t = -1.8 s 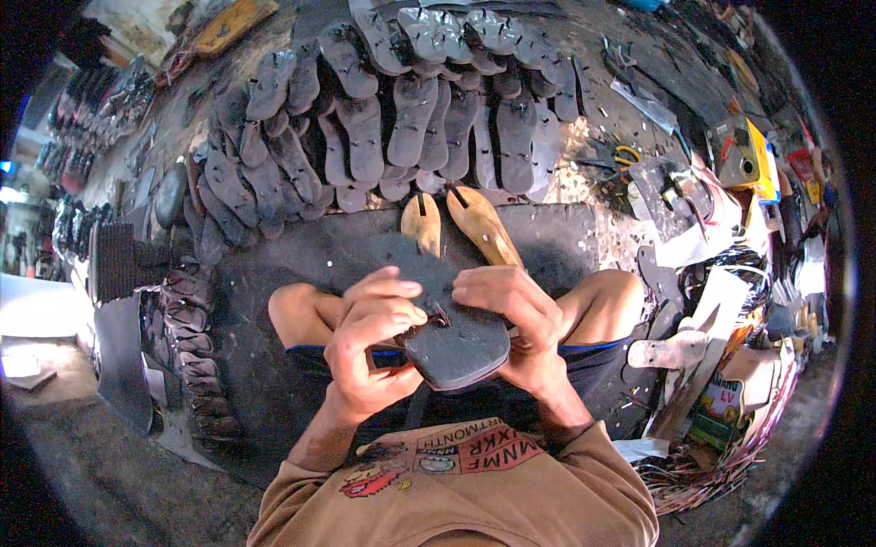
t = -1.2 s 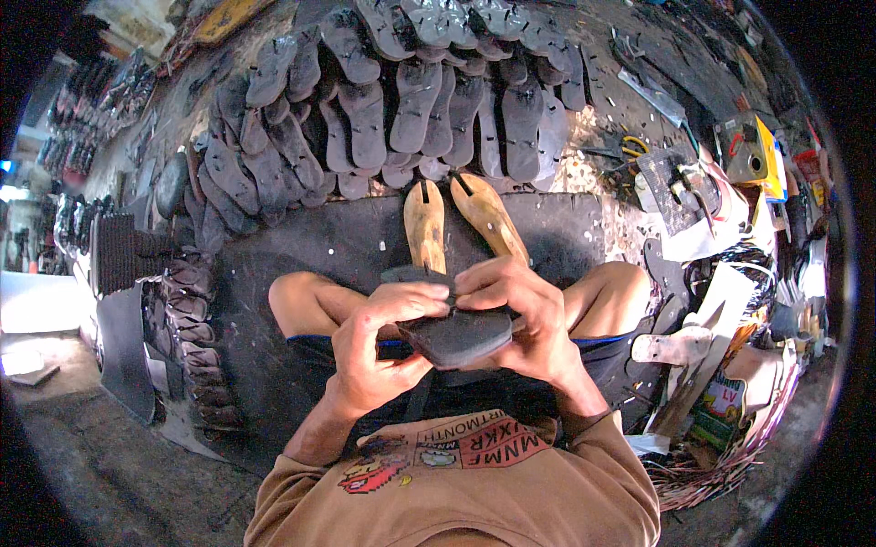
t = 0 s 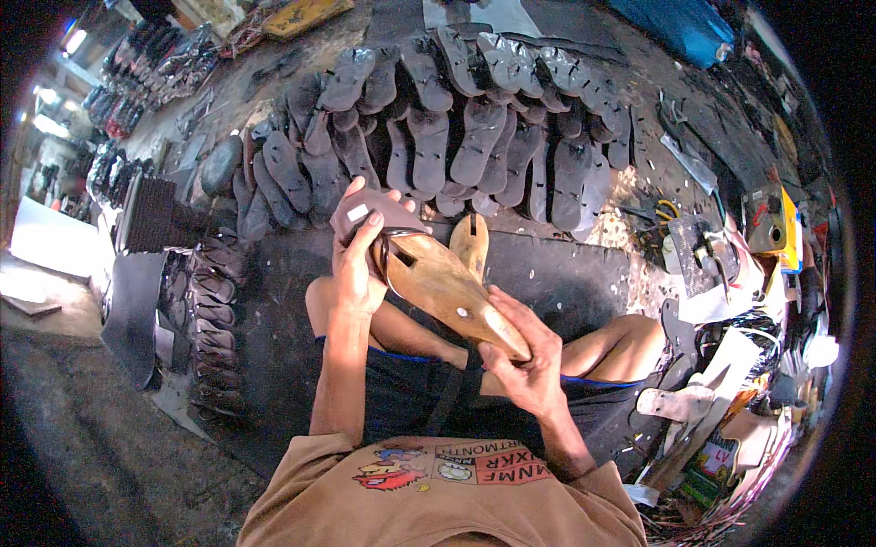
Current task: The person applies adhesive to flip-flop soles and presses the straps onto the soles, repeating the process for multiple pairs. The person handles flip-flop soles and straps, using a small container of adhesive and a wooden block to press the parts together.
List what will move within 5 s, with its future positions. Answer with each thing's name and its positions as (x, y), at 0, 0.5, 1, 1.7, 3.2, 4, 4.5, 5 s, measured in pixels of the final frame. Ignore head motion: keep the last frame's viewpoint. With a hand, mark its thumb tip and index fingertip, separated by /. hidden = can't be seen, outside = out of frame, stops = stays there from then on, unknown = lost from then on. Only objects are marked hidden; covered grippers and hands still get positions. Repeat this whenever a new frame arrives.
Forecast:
brown flip-flop with dark sole: (397, 249) (426, 263) (428, 273) (493, 320) (467, 265) (453, 290) (213, 337) (224, 438)
wooden shoe last: (452, 294) (450, 293) (430, 292) (456, 343) (475, 292) (509, 272) (526, 262) (526, 262)
left hand: (375, 215)/(357, 180) (395, 217)/(401, 193) (403, 284)/(434, 278) (419, 348)/(459, 334) (427, 302)/(464, 283) (452, 352)/(493, 334) (247, 363)/(237, 361) (227, 446)/(227, 456)
right hand: (485, 348)/(492, 301) (462, 351)/(485, 313) (439, 362)/(451, 318) (483, 370)/(458, 365) (458, 384)/(513, 288) (462, 277)/(470, 192) (337, 220)/(328, 186) (437, 184)/(436, 172)

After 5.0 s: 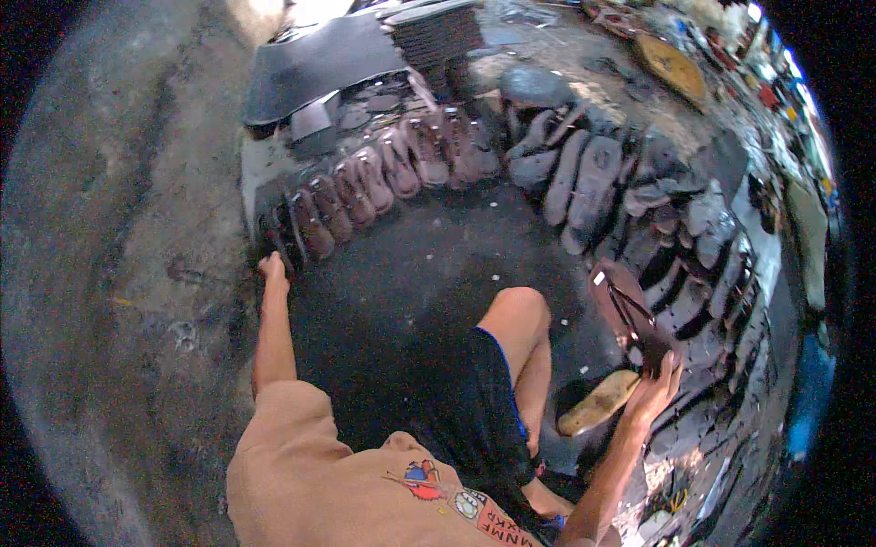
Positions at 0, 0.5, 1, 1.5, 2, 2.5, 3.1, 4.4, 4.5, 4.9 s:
brown flip-flop with dark sole: (275, 238) (298, 256) stops
brown flip-flop with dark sole: (630, 315) (600, 444) (618, 486) (614, 378) (618, 390) (593, 415) (592, 455) (637, 440) (639, 435) (607, 325)
wooden shoe last: (598, 402) (598, 402) (598, 402) (601, 414) (595, 433) (597, 424) (561, 442) (622, 438) (623, 434) (550, 438)
left hand: (269, 247)/(257, 250) (608, 465)/(643, 435) (589, 483)/(622, 488) (641, 333)/(661, 316) (653, 352)/(666, 307) (622, 372)/(631, 353) (581, 437)/(585, 455) (586, 438)/(584, 446) (586, 433)/(586, 443) (580, 315)/(578, 306)
right hand: (670, 355)/(674, 342) (593, 453)/(618, 443) (603, 499)/(648, 484) (587, 426)/(613, 421) (559, 489)/(602, 463) (575, 464)/(607, 449) (561, 483)/(543, 472) (578, 467)/(648, 471) (577, 464)/(644, 467) (531, 463)/(588, 451)

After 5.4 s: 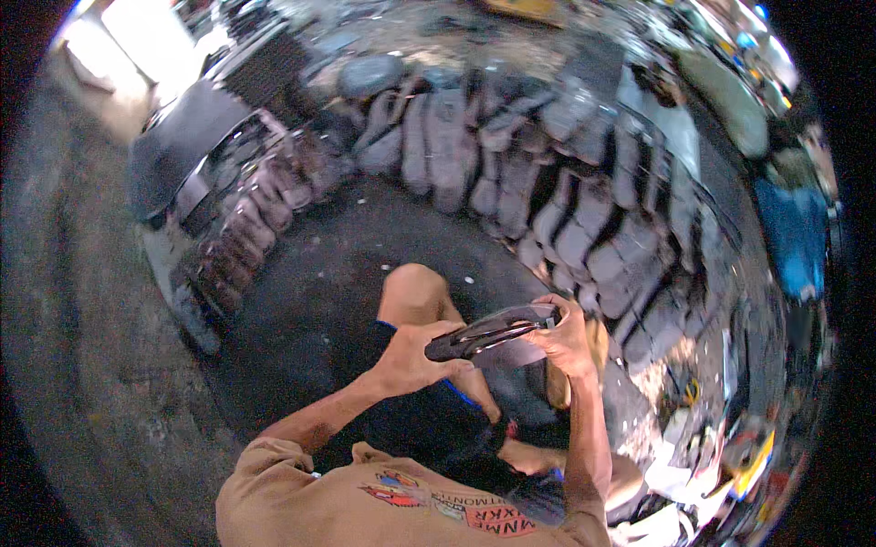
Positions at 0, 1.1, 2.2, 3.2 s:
brown flip-flop with dark sole: hidden (498, 285) (542, 344) (531, 319)
wooden shoe last: (597, 347) (597, 347) (599, 371) (541, 372)
left hand: (466, 370)/(466, 331) (479, 266)/(476, 239) (542, 316)/(566, 286) (544, 263)/(543, 226)
right hand: (515, 337)/(530, 300) (499, 379)/(498, 367) (590, 386)/(624, 373) (526, 428)/(565, 401)

